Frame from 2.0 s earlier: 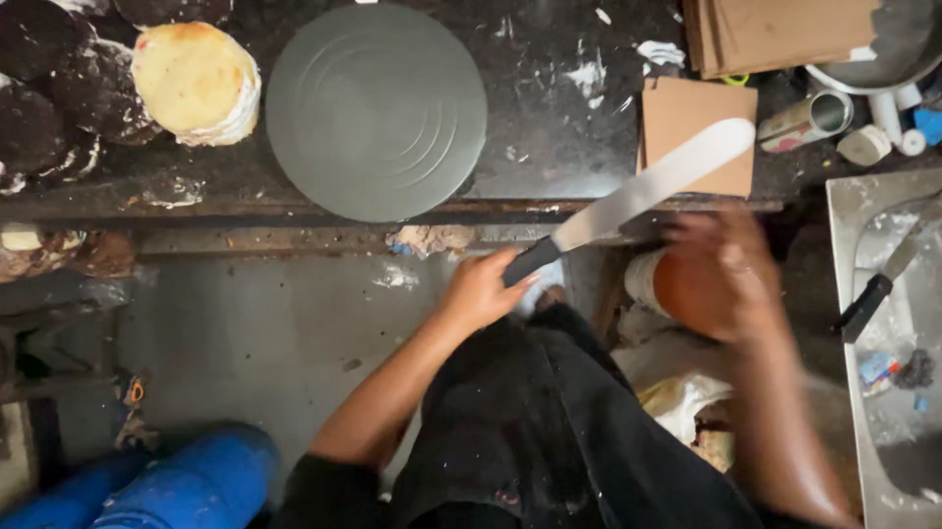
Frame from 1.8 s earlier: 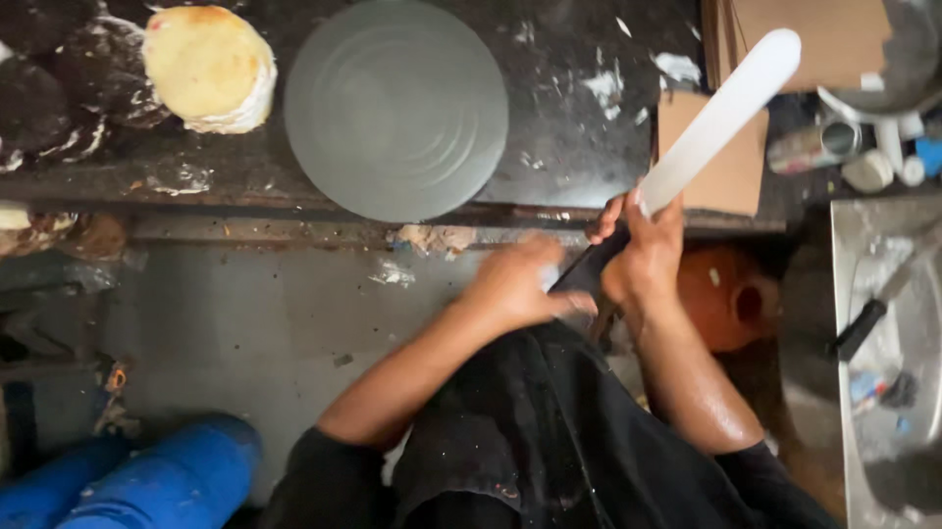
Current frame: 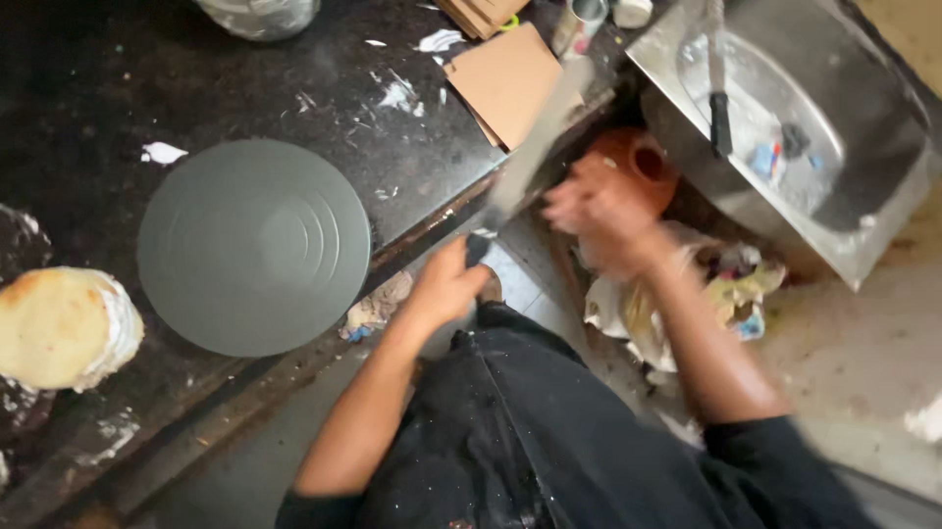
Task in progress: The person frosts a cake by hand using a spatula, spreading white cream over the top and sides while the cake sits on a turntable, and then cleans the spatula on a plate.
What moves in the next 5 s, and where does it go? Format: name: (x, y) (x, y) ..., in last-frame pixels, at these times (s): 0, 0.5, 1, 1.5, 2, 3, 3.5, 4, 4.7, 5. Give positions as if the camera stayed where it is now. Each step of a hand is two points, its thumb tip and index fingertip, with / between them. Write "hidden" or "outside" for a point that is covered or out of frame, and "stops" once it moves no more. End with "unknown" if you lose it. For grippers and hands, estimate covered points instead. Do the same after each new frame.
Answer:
long metal spatula with black handle: (524, 162) (500, 108) (546, 72) (388, 211) (212, 319) (309, 219) (451, 197) outside outside (319, 104)
round grey cake turntable: (253, 247) (249, 234) (246, 179) (259, 168) (259, 168) (259, 168) (259, 168) (259, 168) (267, 174) (273, 178)
round yellow sponge layer cake: (65, 329) (65, 329) (65, 329) (65, 329) (78, 309) (245, 145) (253, 153) (268, 169) stops
left hand: (479, 263)/(479, 246) (196, 298)/(191, 332) (231, 254)/(175, 302) (216, 340)/(191, 374) (86, 368)/(103, 373) (193, 208)/(137, 198) (282, 209)/(253, 170) (209, 244)/(157, 242) (209, 251)/(208, 253) (218, 256)/(218, 254)
right hand: (596, 172)/(579, 160) (503, 135)/(490, 127) (540, 95)/(537, 79) (423, 214)/(416, 211) (212, 320)/(237, 331) (292, 207)/(306, 225) (467, 197)/(468, 199) outside outside (334, 101)/(295, 103)

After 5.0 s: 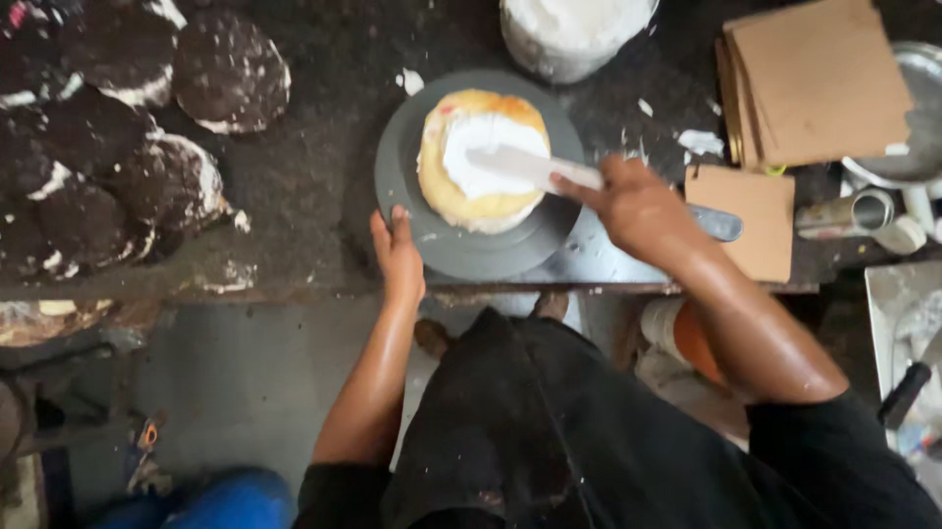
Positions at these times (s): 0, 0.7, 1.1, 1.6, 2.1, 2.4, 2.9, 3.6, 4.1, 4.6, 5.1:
long metal spatula with black handle: (586, 178) (652, 29) (645, 99) (549, 191) (556, 251) (579, 203) (584, 254) (678, 113) (632, 65) (621, 106) (678, 185)
round grey cake turntable: (478, 175) (478, 167) (480, 170) (459, 214) (461, 208) (460, 212) (460, 197) (458, 207) (459, 209) (467, 191) (427, 185)
round yellow sponge layer cake: (483, 159) (483, 159) (483, 159) (483, 159) (465, 189) (461, 204) (471, 194) (456, 184) stops
left hand: (394, 210)/(390, 201) (394, 203)/(393, 195) (403, 215)/(401, 211) (390, 259)/(387, 248) (405, 279)/(395, 263) (400, 272)/(396, 259) (427, 287)/(421, 270) (393, 262)/(366, 234) (383, 254)/(374, 236) (386, 231)/(378, 215) (350, 237)/(336, 224)
right hand: (600, 184)/(569, 164) (659, 25)/(630, 27) (669, 119)/(637, 92) (580, 251)/(551, 222) (583, 253)/(569, 232) (600, 251)/(581, 238) (616, 268)/(594, 239) (717, 136)/(693, 100) (629, 63)/(612, 49) (628, 116)/(606, 100) (698, 209)/(676, 173)

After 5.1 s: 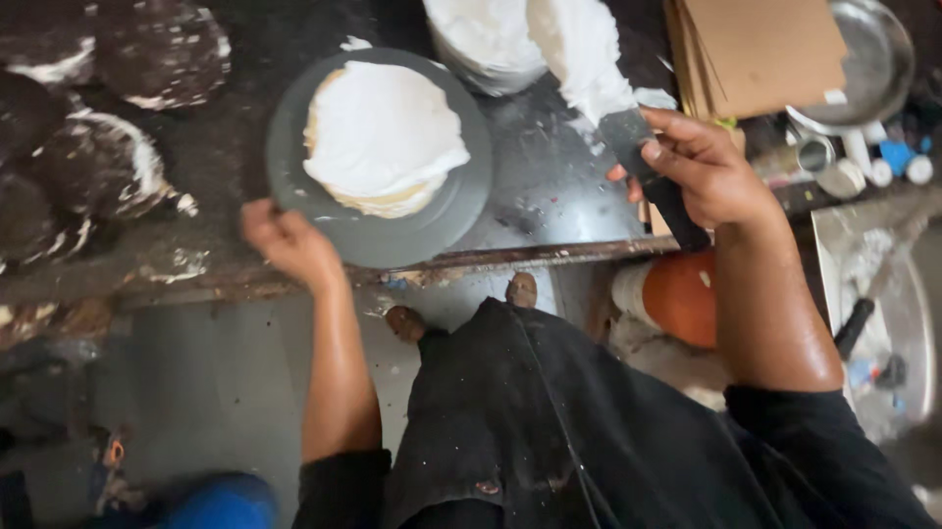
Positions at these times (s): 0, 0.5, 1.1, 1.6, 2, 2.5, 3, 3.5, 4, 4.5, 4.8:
long metal spatula with black handle: (624, 129) (711, 136) (647, 140) (477, 173) (350, 167) (331, 144) (311, 119) (314, 108) (659, 113) (647, 171) (463, 181)
round yellow sponge layer cake: (383, 137) (383, 137) (383, 137) (383, 137) (350, 151) (346, 164) (355, 144) (376, 146) (367, 134) stops
tub of white cream: (497, 35) (494, 4) (611, 81) (592, 74) stops
left hand: (299, 212)/(283, 199) (502, 48)/(486, 68) (554, 165)/(546, 156) (394, 268)/(390, 253) (369, 257)/(379, 246) (382, 257)/(377, 239) (366, 250)/(364, 239) (360, 252)/(354, 241) (527, 212)/(532, 189) (525, 194)/(544, 180) (345, 280)/(364, 258)
right hand: (645, 151)/(622, 117) (733, 166)/(718, 136) (659, 144)/(639, 137) (520, 205)/(487, 181) (384, 174)/(350, 154) (311, 200)/(300, 190) (324, 214)/(316, 200) (301, 183)/(280, 161) (686, 113)/(662, 114) (658, 175)/(641, 170) (494, 210)/(471, 183)

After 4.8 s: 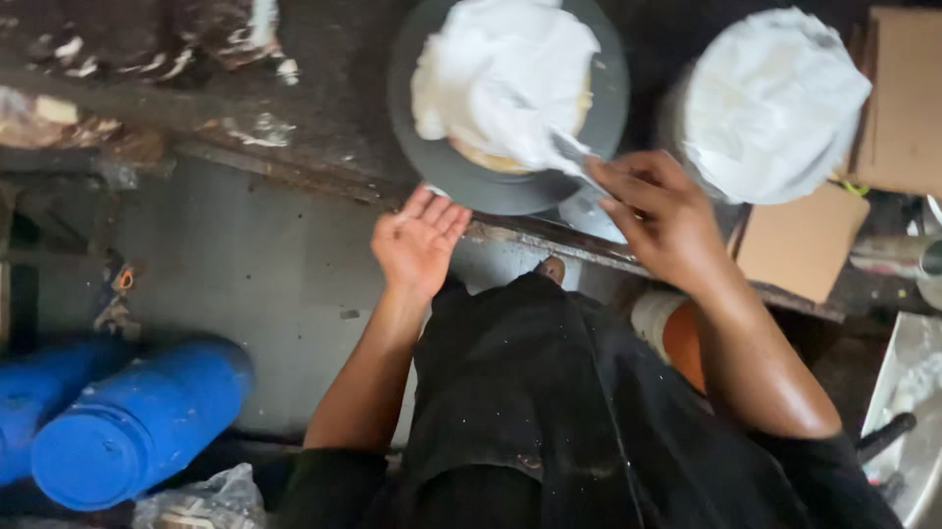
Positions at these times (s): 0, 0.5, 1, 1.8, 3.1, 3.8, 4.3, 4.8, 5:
long metal spatula with black handle: (584, 165) (437, 73) (361, 83) outside (540, 143) (361, 32) (370, 60) (799, 74) (830, 149)
round grey cake turntable: (508, 97) (474, 96) (476, 93) (483, 85) (496, 86) (466, 78) (481, 79) (489, 87) (489, 87)
round yellow sponge layer cake: (505, 82) (473, 80) (469, 72) (489, 67) (501, 62) (461, 58) (478, 57) (502, 69) (502, 69)
left hand: (408, 216)/(433, 202) (436, 181)/(450, 186) (443, 184)/(453, 177) (419, 183)/(405, 172) (400, 175)/(447, 173) (429, 171)/(444, 171) (436, 172)/(445, 161) (499, 208)/(501, 185) (670, 167)/(652, 174)
right hand: (604, 207)/(593, 170) (481, 101)/(470, 84) (421, 99)/(409, 93) (663, 37)/(655, 22) (559, 183)/(549, 145) (424, 69)/(413, 67) (424, 85)/(425, 73) (831, 91)/(819, 75) (845, 161)/(832, 153)

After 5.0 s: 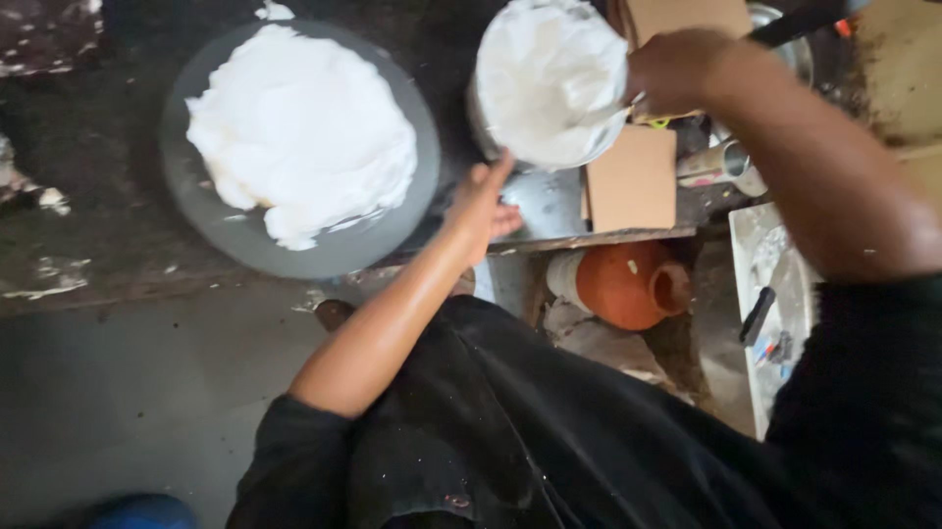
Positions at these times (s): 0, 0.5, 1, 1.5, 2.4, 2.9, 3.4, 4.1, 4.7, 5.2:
long metal spatula with black handle: (626, 106) (635, 154) (356, 180) (319, 165) (225, 126) (214, 137) (177, 120) (202, 119) (230, 111) (229, 120)
round grey cake turntable: (300, 150) (300, 150) (297, 150) (298, 151) (310, 153) (301, 156) (281, 154) (288, 155) (295, 159) (307, 155)
round yellow sponge layer cake: (302, 129) (302, 129) (296, 129) (298, 131) (308, 128) (298, 132) (275, 128) (283, 126) (293, 131) (304, 127)
left hand: (504, 165)/(496, 172) (481, 170)/(482, 163) (272, 260)/(311, 247) (280, 246)/(305, 249) (273, 238)/(291, 233) (273, 238)/(281, 243) (252, 237)/(264, 237) (253, 236)/(265, 238) (250, 236)/(270, 231) (268, 238)/(287, 231)
right hand: (640, 113)/(629, 107) (629, 151)/(612, 153) (349, 199)/(350, 166) (200, 225)/(193, 207) (221, 223)/(220, 209) (236, 235)/(223, 217) (223, 239)/(219, 225) (242, 238)/(227, 213) (237, 218)/(227, 202) (229, 223)/(217, 200)

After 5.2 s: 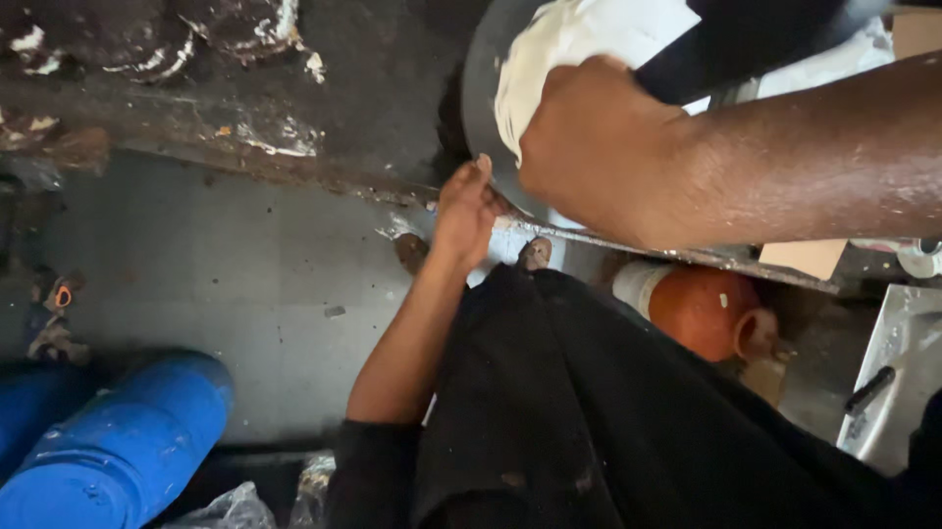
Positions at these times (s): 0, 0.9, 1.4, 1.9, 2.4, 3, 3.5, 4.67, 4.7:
long metal spatula with black handle: (677, 71) (679, 51) (665, 59) (661, 69) (726, 60) (718, 166) (747, 171) (748, 143) (745, 150)
round grey cake turntable: (583, 109) (574, 104) (587, 107) (575, 104) (585, 82) (573, 110) (584, 108) (567, 107) (571, 112)
round yellow sponge layer cake: (596, 81) (586, 74) (600, 77) (594, 82) (592, 68) (581, 96) (599, 95) (575, 95) (576, 98)
left hand: (496, 175)/(509, 173) (505, 188)/(508, 184) (508, 194)/(515, 192) (480, 157)/(484, 129) (480, 125)/(483, 116) (459, 125)/(471, 116) (493, 179)/(479, 147) (485, 28)/(479, 35) (476, 53)/(483, 59)
right hand: (605, 166)/(595, 139) (621, 160)/(601, 133) (603, 171)/(597, 145) (643, 179)/(631, 165) (666, 176)/(662, 168) (731, 204)/(729, 168) (730, 201)/(727, 169) (745, 179)/(750, 142) (743, 186)/(745, 150)

